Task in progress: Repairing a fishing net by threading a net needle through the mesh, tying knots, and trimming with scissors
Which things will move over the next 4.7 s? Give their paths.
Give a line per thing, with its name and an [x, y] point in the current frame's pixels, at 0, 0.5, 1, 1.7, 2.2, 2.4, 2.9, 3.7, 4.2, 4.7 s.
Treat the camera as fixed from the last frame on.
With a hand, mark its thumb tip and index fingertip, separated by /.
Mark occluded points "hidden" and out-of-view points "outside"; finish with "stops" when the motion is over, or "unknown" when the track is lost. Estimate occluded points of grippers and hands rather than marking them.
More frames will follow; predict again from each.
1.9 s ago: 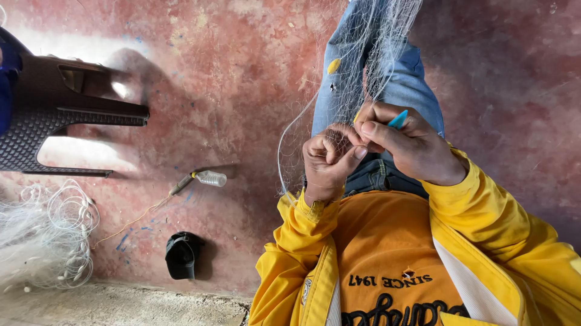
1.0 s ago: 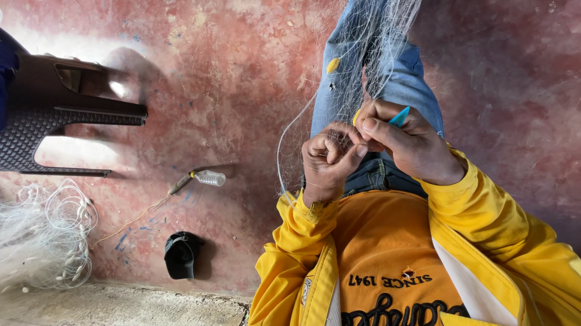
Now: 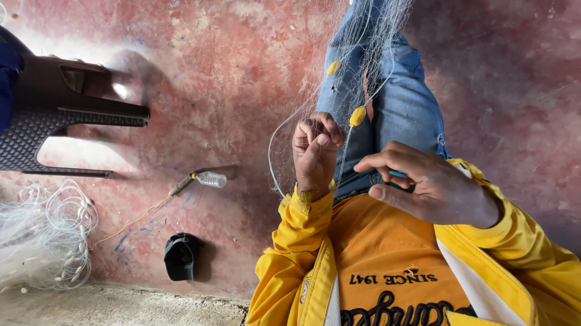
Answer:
blue net needle: [398, 174] [376, 160] [354, 146] [378, 221] [393, 164] [417, 177] [456, 180] [393, 108] [406, 110] [406, 114]
fishing net with yellow floats: [356, 76] [353, 77] [357, 79] [363, 77] [360, 77] [360, 77] [361, 78] [376, 77] stops
left hand: [326, 138]/[314, 145] [327, 149]/[315, 151] [329, 142]/[326, 149] [336, 147]/[330, 148] [341, 143]/[322, 149] [340, 144]/[324, 150] [356, 146]/[323, 154] [341, 151]/[327, 158] [347, 147]/[332, 156] [351, 148]/[336, 156]
right hand: [373, 192]/[356, 171] [358, 171]/[333, 158] [355, 146]/[348, 138] [374, 233]/[361, 231] [375, 161]/[370, 148] [389, 178]/[383, 175] [416, 176]/[405, 179] [386, 111]/[391, 95] [395, 112]/[401, 100] [395, 124]/[397, 93]

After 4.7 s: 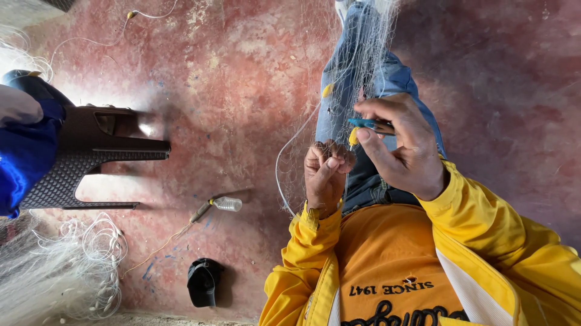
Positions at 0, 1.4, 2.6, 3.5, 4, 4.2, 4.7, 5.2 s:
blue net needle: [370, 125] [531, 165] [463, 182] [426, 194] [439, 221] [430, 230] [390, 259] [381, 256]
fishing net with yellow floats: [354, 94] [348, 95] [329, 93] [328, 99] [332, 99] [341, 96] [349, 95] [342, 98]
left hand: [336, 160]/[324, 169] [316, 153]/[319, 161] [278, 157]/[279, 154] [276, 157]/[276, 152] [290, 159]/[295, 156] [310, 149]/[311, 152] [337, 150]/[343, 148] [301, 150]/[304, 160]
right hand: [361, 134]/[361, 108] [578, 186]/[545, 174] [464, 187]/[443, 188] [431, 199]/[411, 197] [440, 222]/[418, 228] [432, 230]/[411, 240] [395, 279]/[367, 275] [390, 256]/[365, 252]

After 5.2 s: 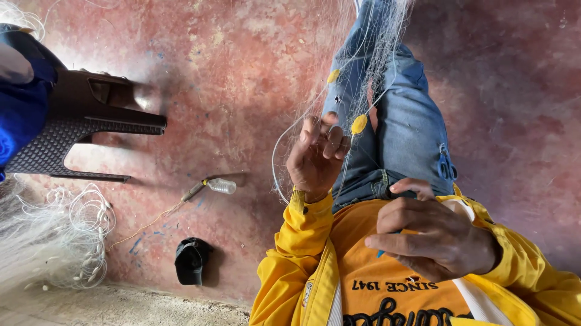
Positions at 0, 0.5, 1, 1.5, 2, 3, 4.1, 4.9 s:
blue net needle: [385, 247] [365, 274] [372, 210] [379, 155] [432, 233] [372, 220] [384, 168] [380, 170]
left hand: [310, 132]/[312, 144] [339, 148]/[329, 154] [349, 149]/[322, 158] [362, 154]/[342, 159] [333, 141]/[331, 146] [324, 146]/[327, 151] [335, 143]/[331, 150] [338, 143]/[331, 152]
right hand: [394, 247]/[369, 242] [382, 274]/[349, 279] [382, 170]/[363, 160] [380, 157]/[372, 141] [431, 238]/[412, 238] [371, 221]/[355, 225] [365, 170]/[359, 166] [360, 165]/[352, 162]

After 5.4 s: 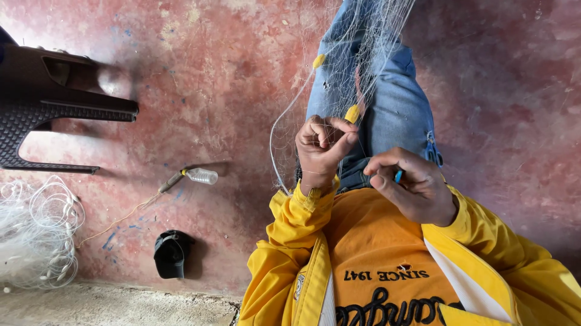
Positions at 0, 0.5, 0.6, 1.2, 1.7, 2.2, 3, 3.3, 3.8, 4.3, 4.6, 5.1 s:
blue net needle: [399, 176] [388, 182] [385, 183] [381, 135] [362, 140] [463, 146] [419, 184] [415, 205] [422, 161] [440, 137] [419, 145] [350, 128]
fishing net with yellow floats: [355, 72] [356, 72] [357, 72] [359, 73] [365, 70] [355, 68] [356, 66] [358, 65] [351, 68] [339, 72] [336, 74] [334, 76]
left hand: [356, 136]/[324, 147] [366, 143]/[328, 152] [370, 147]/[329, 154] [347, 131]/[325, 158] [354, 139]/[338, 157] [342, 128]/[325, 149] [348, 123]/[319, 141] [357, 120]/[319, 140] [305, 124]/[305, 130] [290, 136]/[303, 134] [292, 136]/[303, 133] [295, 139]/[305, 136]
right hand: [372, 176]/[365, 165] [371, 198]/[359, 172] [378, 199]/[356, 173] [398, 125]/[379, 128] [370, 144]/[364, 130] [465, 142]/[442, 146] [393, 182]/[383, 172] [382, 193]/[369, 180] [395, 156]/[385, 141] [442, 146]/[418, 125] [431, 146]/[404, 146] [360, 123]/[359, 121]

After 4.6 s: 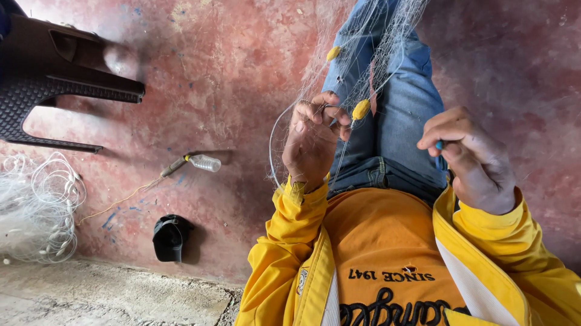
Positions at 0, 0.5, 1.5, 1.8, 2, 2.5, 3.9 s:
blue net needle: [439, 145] [368, 123] [343, 196] [355, 261] [369, 264] [403, 265] [432, 166]
fishing net with yellow floats: [358, 65] [356, 66] [358, 67] [361, 64] [361, 63] [366, 60] [369, 62]
left hand: [306, 127]/[318, 124] [309, 130]/[319, 127] [322, 128]/[327, 127] [332, 127]/[327, 124] [338, 129]/[327, 123] [362, 133]/[337, 129] [353, 116]/[341, 124]
right hand: [453, 146]/[423, 145] [379, 118]/[378, 116] [345, 197]/[337, 196] [366, 256]/[352, 257] [378, 262]/[361, 262] [414, 279]/[391, 277] [424, 184]/[420, 180]

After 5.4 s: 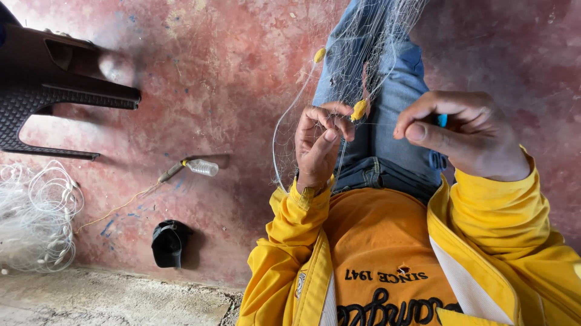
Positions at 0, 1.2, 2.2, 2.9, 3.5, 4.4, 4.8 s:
blue net needle: [441, 120] [451, 116] [476, 92] [368, 192] [380, 129] [389, 134] [390, 215]
fishing net with yellow floats: [357, 69] [357, 69] [364, 64] [364, 66] [365, 68] [371, 66] [372, 64]
left hand: [333, 131]/[328, 128] [362, 131]/[335, 128] [339, 124]/[335, 120] [353, 136]/[334, 123] [345, 138]/[340, 132] [342, 135]/[346, 128] [363, 140]/[347, 129]
right hand: [408, 131]/[400, 130] [414, 124]/[407, 125] [447, 103]/[432, 98] [363, 200]/[339, 183] [377, 134]/[372, 119] [377, 139]/[387, 127] [376, 212]/[364, 210]

